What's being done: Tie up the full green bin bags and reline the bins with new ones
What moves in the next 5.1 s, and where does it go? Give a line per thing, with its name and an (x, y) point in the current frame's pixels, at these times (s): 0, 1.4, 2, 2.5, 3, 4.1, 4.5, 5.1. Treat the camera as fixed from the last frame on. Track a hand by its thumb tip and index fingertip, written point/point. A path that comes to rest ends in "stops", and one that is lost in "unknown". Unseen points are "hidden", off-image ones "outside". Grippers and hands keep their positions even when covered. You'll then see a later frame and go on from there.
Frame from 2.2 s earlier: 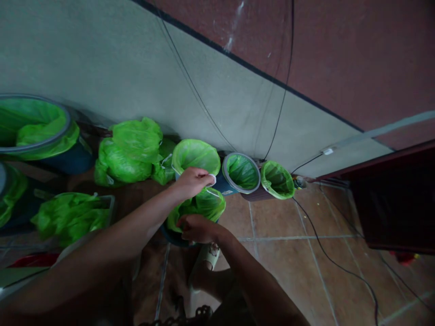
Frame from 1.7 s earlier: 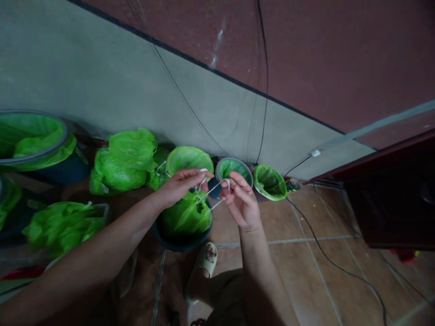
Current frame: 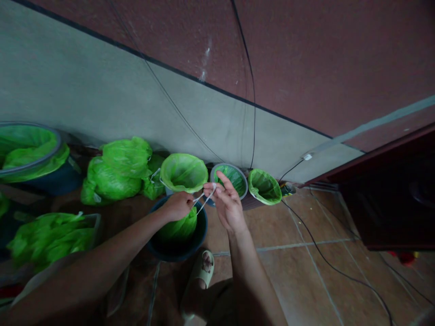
right hand: (217, 189)/(217, 173) (197, 204)/(196, 200) (204, 193)/(203, 195) (209, 198)/(213, 208) (202, 196)/(204, 206) (194, 206)/(194, 210) (198, 202)/(196, 203) (198, 197)/(196, 199)

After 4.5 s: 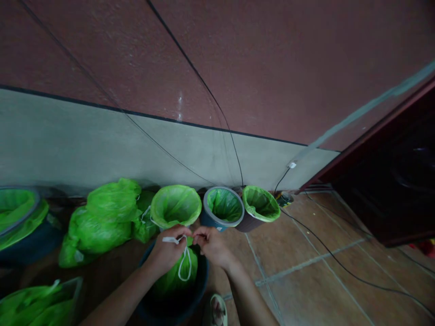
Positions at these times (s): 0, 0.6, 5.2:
full green drawstring bin bag: (177, 274) (178, 272) (80, 263)
left hand: (186, 240)/(192, 240) (190, 232)/(190, 228) (151, 219)/(160, 209)
right hand: (192, 240)/(189, 243) (188, 238)/(189, 240) (107, 250)/(104, 250)

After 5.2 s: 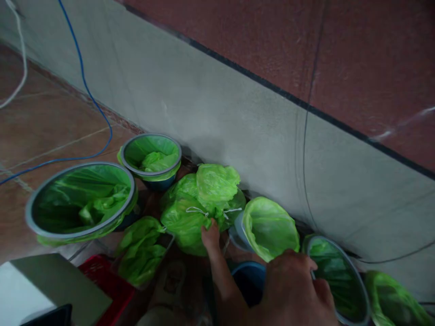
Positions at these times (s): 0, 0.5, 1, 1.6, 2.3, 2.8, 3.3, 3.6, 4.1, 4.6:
empty green bin bag: (141, 246) (141, 246) (158, 224) (176, 201) (319, 265) (262, 265) (270, 271) (283, 258) (285, 319) outside
left hand: (325, 287)/(321, 266) (339, 299)/(332, 283) unknown
right hand: (205, 226)/(201, 221) (167, 278)/(161, 272) (134, 256)/(128, 255) (183, 213)/(187, 204) unknown

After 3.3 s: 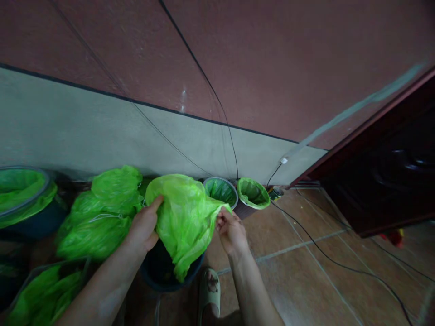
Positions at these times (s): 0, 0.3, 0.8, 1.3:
empty green bin bag: (186, 220) (192, 207) (202, 238) (212, 241)
right hand: (221, 209)/(223, 213) (255, 206)/(254, 207) (242, 205)/(236, 207) (244, 204)/(237, 207)

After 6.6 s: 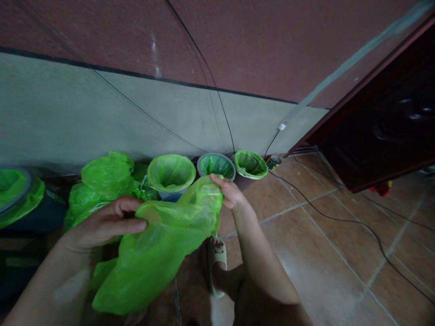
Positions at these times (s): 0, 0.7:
empty green bin bag: (163, 240) (190, 192)
left hand: (151, 221)/(158, 222) (142, 180)/(117, 163)
right hand: (209, 176)/(207, 181) (239, 184)/(236, 182)

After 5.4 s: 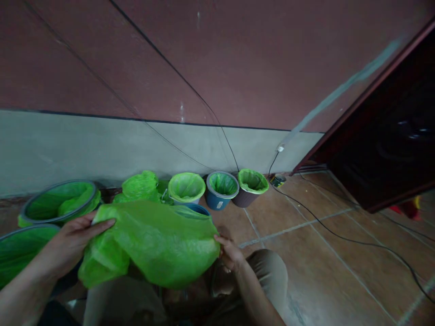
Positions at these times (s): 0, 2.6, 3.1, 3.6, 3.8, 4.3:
empty green bin bag: (155, 241) (144, 289) (132, 293) (183, 219) (191, 219) (194, 223)

